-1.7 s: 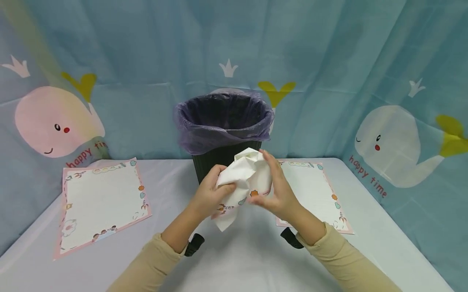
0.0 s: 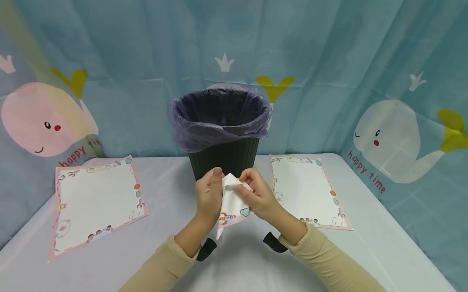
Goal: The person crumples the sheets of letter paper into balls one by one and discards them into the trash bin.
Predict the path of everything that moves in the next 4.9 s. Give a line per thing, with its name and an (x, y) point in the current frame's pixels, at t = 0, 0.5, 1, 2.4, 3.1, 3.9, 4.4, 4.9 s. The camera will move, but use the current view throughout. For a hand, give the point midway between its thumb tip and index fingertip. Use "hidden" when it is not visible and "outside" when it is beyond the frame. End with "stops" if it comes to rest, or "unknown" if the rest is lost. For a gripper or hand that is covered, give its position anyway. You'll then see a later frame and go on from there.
pink-bordered letter paper: (233, 200) (234, 193) (238, 186) (240, 193) (240, 208) (238, 193) (241, 178) (232, 182)
left hand: (218, 179) (218, 169) (232, 187) (231, 193) (234, 202) (224, 193) (233, 182) (220, 184)
right hand: (233, 184) (233, 183) (246, 172) (251, 187) (247, 200) (239, 189) (246, 182) (237, 183)

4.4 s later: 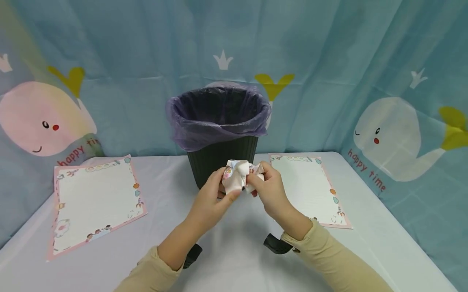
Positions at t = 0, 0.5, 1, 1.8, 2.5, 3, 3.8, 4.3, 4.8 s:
pink-bordered letter paper: (240, 177) (230, 182) (239, 192) (235, 181) (239, 194) (237, 193) (235, 189) stops
left hand: (231, 181) (219, 183) (227, 195) (230, 182) (227, 187) (235, 192) (221, 195) (228, 192) (229, 189)
right hand: (245, 181) (235, 183) (234, 202) (238, 177) (240, 197) (240, 191) (228, 194) (236, 200) (239, 197)

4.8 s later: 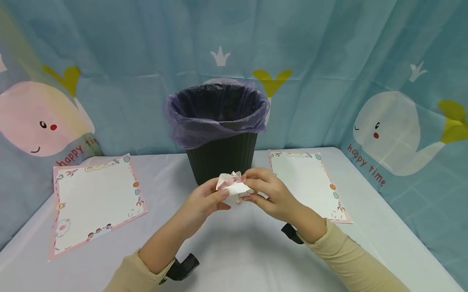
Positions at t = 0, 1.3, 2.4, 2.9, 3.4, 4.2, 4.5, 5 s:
pink-bordered letter paper: (234, 187) (242, 201) (236, 182) (233, 181) (242, 176) (234, 182) (234, 186) (236, 182)
left hand: (228, 186) (232, 190) (226, 175) (218, 175) (236, 180) (227, 184) (227, 188) (228, 184)
right hand: (238, 194) (241, 198) (232, 171) (220, 182) (240, 169) (233, 182) (235, 187) (238, 184)

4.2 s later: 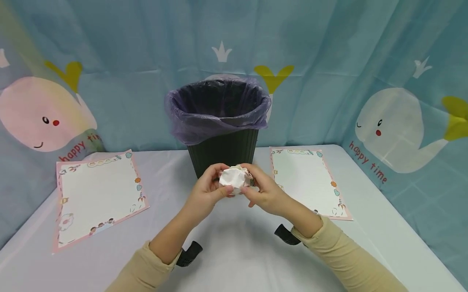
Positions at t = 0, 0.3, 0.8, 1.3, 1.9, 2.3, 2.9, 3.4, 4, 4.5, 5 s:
pink-bordered letter paper: (235, 178) (234, 182) (237, 178) (233, 192) (232, 180) (243, 187) (239, 188) (239, 199) (230, 193) (237, 202) (236, 190)
left hand: (227, 180) (227, 185) (229, 181) (224, 197) (225, 185) (236, 185) (230, 194) (228, 209) (219, 193) (227, 202) (229, 192)
right hand: (234, 179) (235, 183) (239, 180) (238, 191) (234, 184) (242, 186) (240, 188) (241, 205) (226, 195) (235, 201) (233, 189)

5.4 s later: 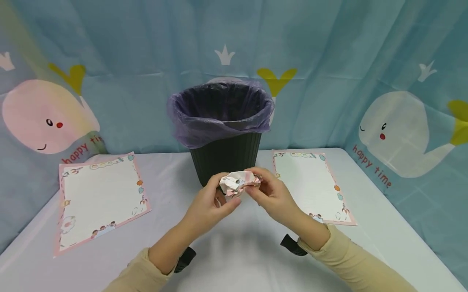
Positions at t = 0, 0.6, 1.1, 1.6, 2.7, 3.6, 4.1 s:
pink-bordered letter paper: (238, 183) (239, 191) (241, 193) (250, 187) (259, 140) hidden hidden
left hand: (231, 190) (232, 196) (231, 192) (168, 93) (167, 101) stops
right hand: (239, 182) (237, 194) (244, 200) (251, 192) (261, 142) (252, 76) (274, 101)

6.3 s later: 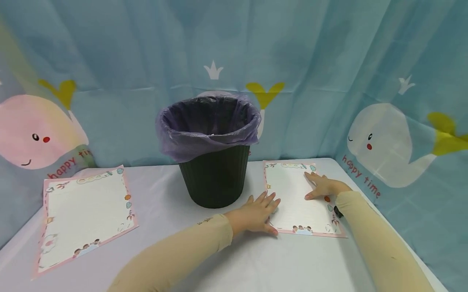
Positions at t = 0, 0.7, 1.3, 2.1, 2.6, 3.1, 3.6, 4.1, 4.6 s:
pink-bordered letter paper: (298, 196) (298, 196) (295, 212) (277, 219) (249, 212) (207, 203) (192, 188) (202, 191) (195, 216)
right hand: (303, 187) (301, 188) (293, 206) (288, 222) (266, 199) (226, 192) (212, 192) (216, 190) (218, 215)

